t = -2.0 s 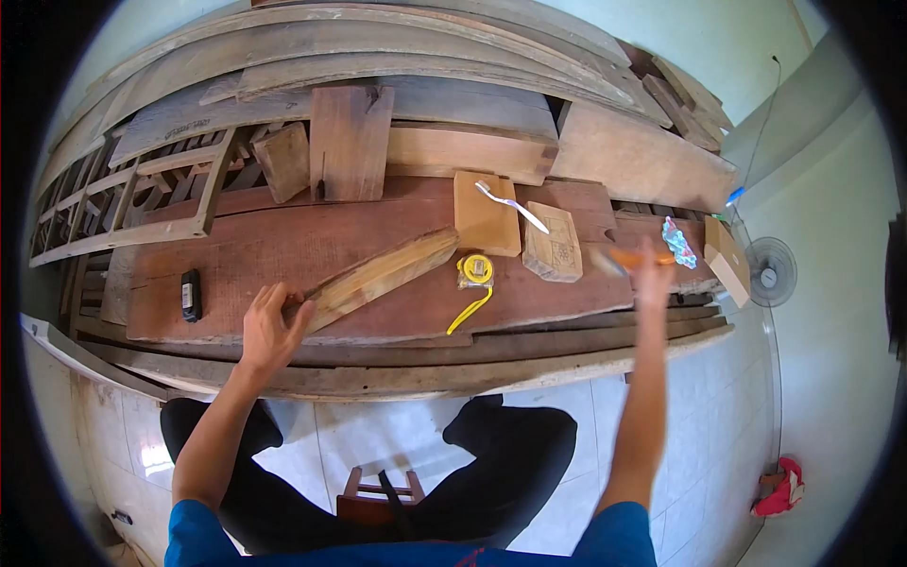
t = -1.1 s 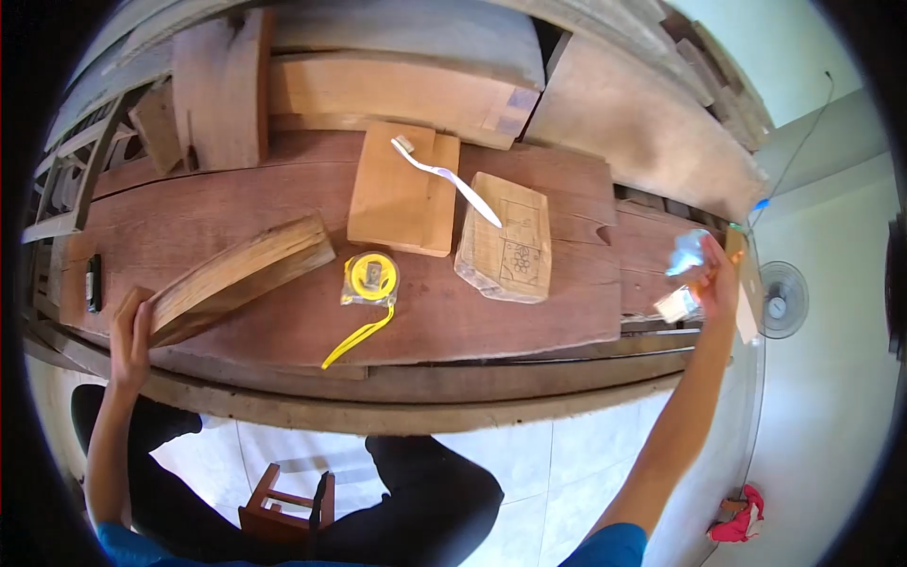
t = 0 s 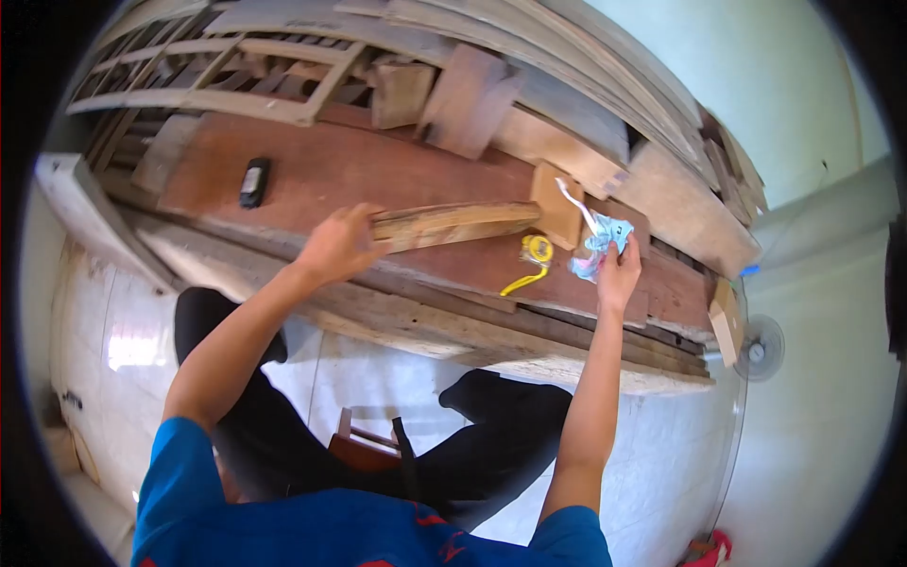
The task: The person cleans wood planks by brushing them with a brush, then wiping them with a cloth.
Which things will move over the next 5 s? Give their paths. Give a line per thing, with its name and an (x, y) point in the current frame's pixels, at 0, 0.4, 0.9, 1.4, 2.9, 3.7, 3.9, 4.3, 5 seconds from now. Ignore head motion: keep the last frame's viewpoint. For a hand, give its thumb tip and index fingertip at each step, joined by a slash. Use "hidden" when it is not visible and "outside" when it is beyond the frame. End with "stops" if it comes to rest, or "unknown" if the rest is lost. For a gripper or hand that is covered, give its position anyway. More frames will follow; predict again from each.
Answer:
long light-brown wood plank: (456, 224) (441, 225) (442, 219) (482, 220) (457, 225) (457, 225) (457, 225) (457, 225) (444, 223)
light blue and pink cloth: (602, 242) (426, 209) (500, 207) (447, 284) (413, 266) (480, 252) (503, 246) (478, 209) (457, 217)
left hand: (383, 243)/(377, 213) (385, 247)/(379, 212) (398, 240)/(384, 210) (427, 258)/(430, 236) (396, 205)/(399, 213) unknown
right hand: (613, 245)/(616, 233) (434, 230)/(432, 209) (457, 236)/(480, 210) (455, 243)/(461, 233) (458, 236)/(439, 238) (498, 229)/(487, 219) (554, 221)/(539, 204) (458, 239)/(464, 205) (473, 241)/(474, 224)

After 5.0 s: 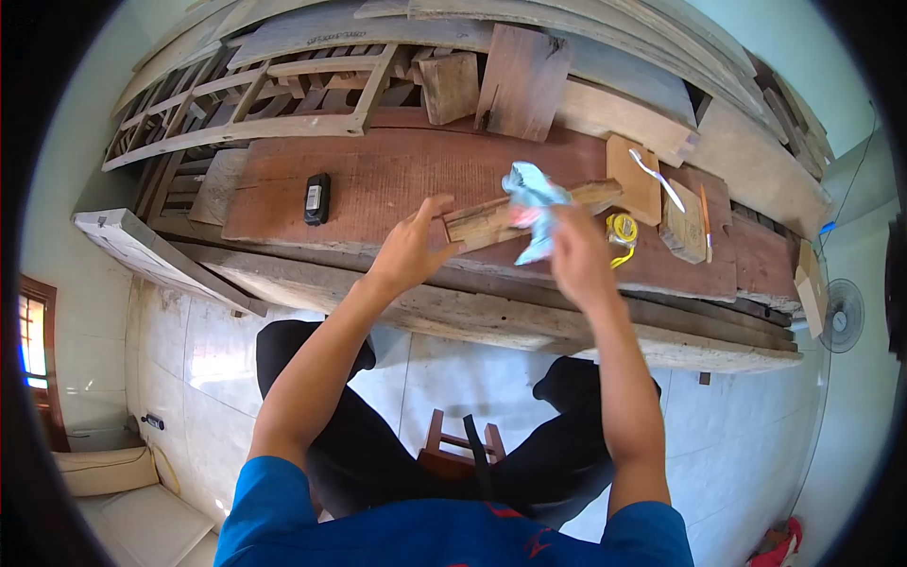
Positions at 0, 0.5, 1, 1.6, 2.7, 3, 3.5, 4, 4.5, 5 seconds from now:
long light-brown wood plank: (522, 215) (533, 212) (513, 208) (516, 206) (556, 213) (543, 221) (522, 219) (516, 220) (528, 218) (534, 208)
light blue and pink cloth: (534, 207) (519, 199) (514, 209) (484, 193) (489, 228) (521, 222) (481, 239) (532, 212) (542, 208) (496, 241)
left hand: (460, 246)/(450, 206) (468, 210)/(433, 175) (453, 208)/(431, 197) (450, 212)/(429, 202) (457, 227)/(435, 203) (460, 237)/(436, 210) (462, 235)/(435, 211) (468, 237)/(437, 210) (467, 235)/(443, 211) (452, 228)/(432, 207)
right hand: (554, 230)/(553, 211) (486, 250)/(490, 213) (530, 217)/(542, 219) (492, 240)/(473, 225) (482, 257)/(494, 246) (509, 238)/(515, 237) (480, 260)/(490, 256) (524, 233)/(531, 226) (524, 232)/(533, 224) (503, 256)/(498, 222)

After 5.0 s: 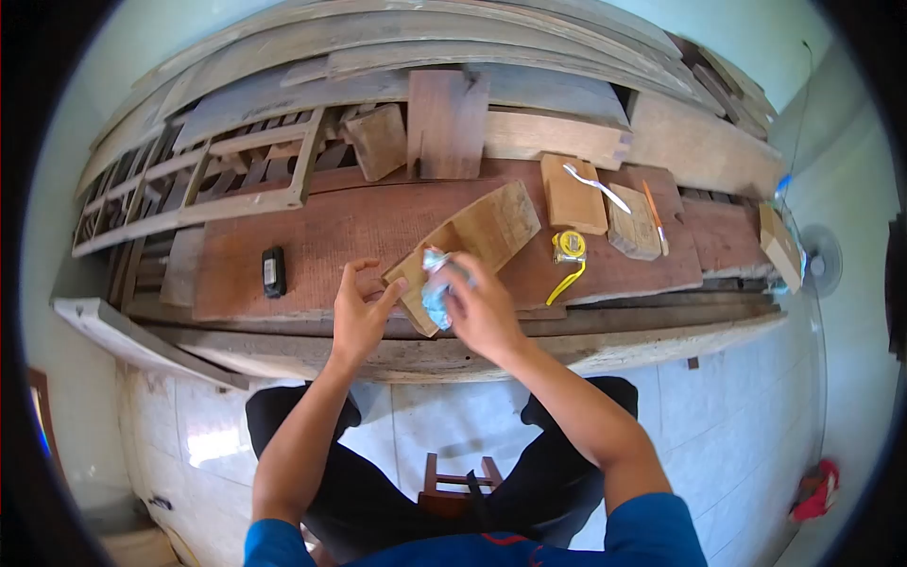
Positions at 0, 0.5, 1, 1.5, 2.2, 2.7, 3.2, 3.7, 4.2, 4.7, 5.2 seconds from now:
long light-brown wood plank: (465, 252) (463, 243) (478, 239) (471, 259) (463, 245) (468, 244) (465, 254) (464, 250) (459, 249) (461, 250) (473, 237)
light blue and pink cloth: (441, 288) (415, 280) (432, 272) (468, 245) (454, 242) (421, 260) (491, 216) (437, 251) (480, 221) (459, 243) (416, 271)
left hand: (397, 284)/(376, 266) (387, 270)/(371, 263) (445, 312)/(383, 233) (425, 291)/(397, 251) (401, 273)/(388, 256) (411, 283)/(388, 258) (415, 282)/(389, 259) (409, 275)/(386, 258) (405, 271)/(382, 256) (405, 272)/(385, 260) (402, 283)/(382, 262)
right hand: (451, 300)/(439, 270) (423, 331)/(411, 284) (463, 291)/(453, 258) (505, 253)/(488, 227) (458, 273)/(458, 235) (428, 325)/(428, 270) (456, 278)/(477, 233) (425, 329)/(427, 274) (486, 244)/(481, 230) (459, 283)/(460, 269) (431, 326)/(438, 284)

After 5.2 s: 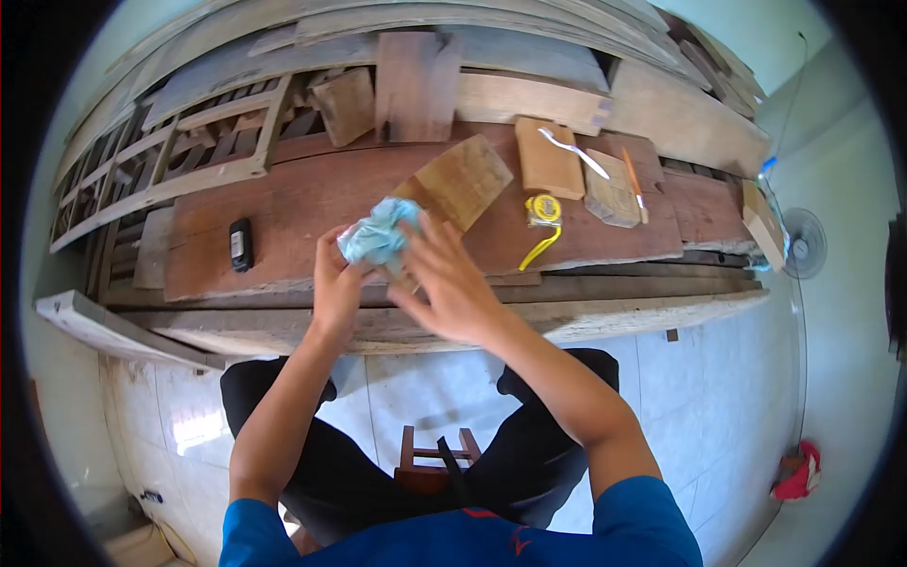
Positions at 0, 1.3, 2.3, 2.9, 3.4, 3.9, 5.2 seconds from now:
long light-brown wood plank: (441, 198) (430, 215) (433, 220) (438, 208) (432, 217) stops
light blue and pink cloth: (380, 234) (430, 208) (441, 209) (388, 238) (446, 202) (410, 206) (417, 214)
left hand: (366, 247)/(346, 227) (374, 246)/(357, 230) (382, 254)/(362, 239) (372, 251)/(353, 241) (373, 249)/(352, 234) (374, 252)/(352, 237) (374, 244)/(350, 228)
right hand: (396, 291)/(403, 247) (412, 254)/(427, 225) (445, 229)/(443, 216) (407, 278)/(415, 256) (429, 249)/(433, 231) (424, 243)/(430, 214) (404, 285)/(408, 245)

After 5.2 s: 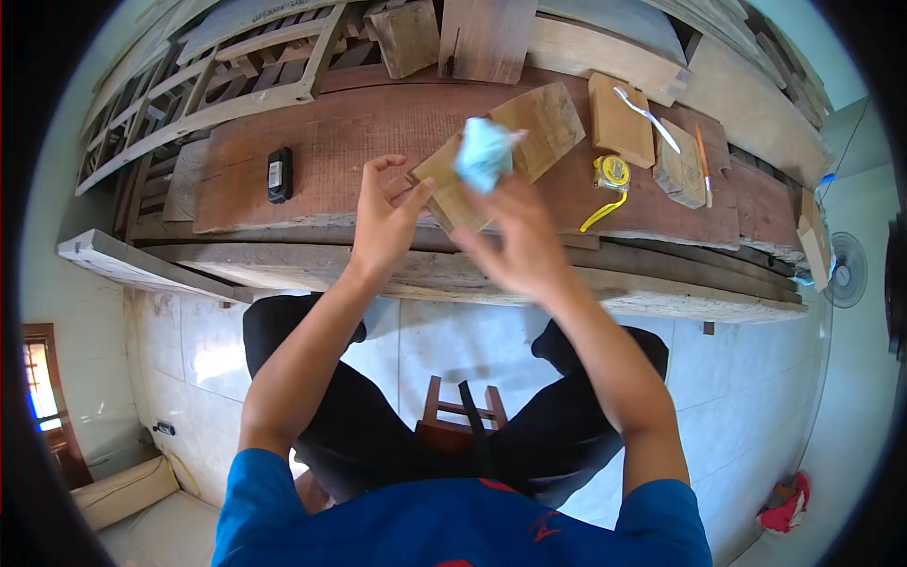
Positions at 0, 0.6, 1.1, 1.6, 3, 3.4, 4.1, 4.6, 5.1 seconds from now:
long light-brown wood plank: (497, 156) (496, 156) (495, 162) (492, 147) (520, 151) (522, 150) (516, 153) (520, 143) (513, 146)
light blue and pink cloth: (485, 153) (487, 171) (561, 133) (522, 130) (511, 172) (516, 141) (513, 145) (485, 157) (480, 151)
left hand: (430, 181)/(404, 161) (429, 186)/(403, 168) (428, 189)/(406, 173) (422, 167)/(400, 153) (445, 191)/(424, 159) (442, 182)/(422, 157) (435, 180)/(407, 154) (442, 183)/(413, 157) (448, 174)/(413, 148)
right hand: (461, 229)/(469, 186) (471, 216)/(479, 186) (543, 185)/(549, 163) (515, 174)/(517, 163) (513, 181)/(525, 130) (505, 164)/(521, 128) (513, 183)/(511, 140) (475, 221)/(471, 178) (478, 208)/(487, 152)

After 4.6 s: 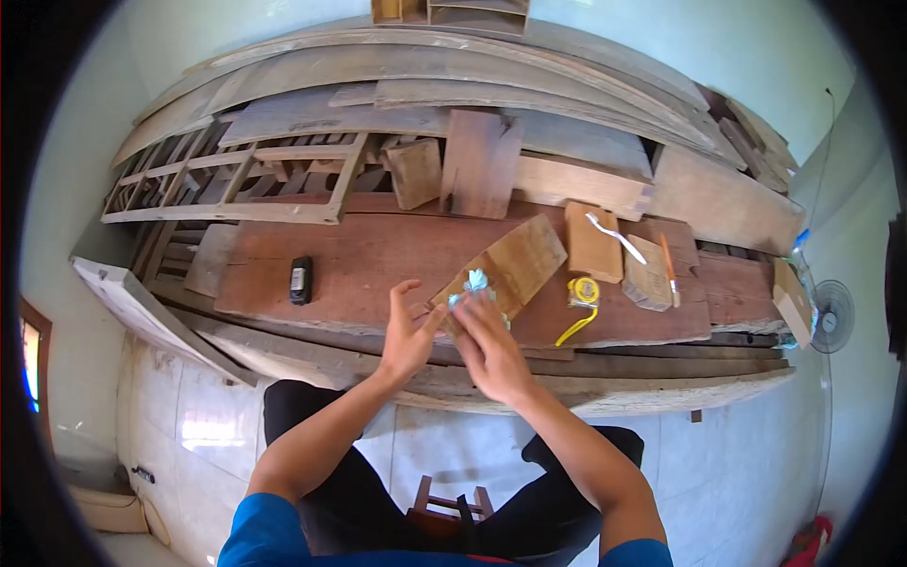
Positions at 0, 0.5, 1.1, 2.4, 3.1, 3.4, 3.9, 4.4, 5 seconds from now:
long light-brown wood plank: (502, 275) (496, 279) (496, 286) (476, 278) (470, 277) (455, 282) (452, 291) (473, 290) (464, 293)
light blue and pink cloth: (473, 289) (470, 283) (507, 287) (480, 252) (486, 278) (524, 269) (515, 270) (487, 291) (475, 299)
left hand: (439, 308)/(417, 284) (445, 301)/(417, 277) (452, 315)/(425, 291) (457, 337)/(444, 277) (442, 308)/(414, 261) (424, 309)/(401, 267) (421, 320)/(399, 277) (431, 334)/(411, 292) (427, 327)/(409, 287)
right hand: (464, 339)/(462, 306) (467, 330)/(475, 285) (499, 307)/(504, 266) (486, 313)/(475, 273) (489, 298)/(487, 272) (523, 282)/(521, 262) (508, 290)/(516, 274) (482, 321)/(487, 301) (473, 329)/(471, 307)

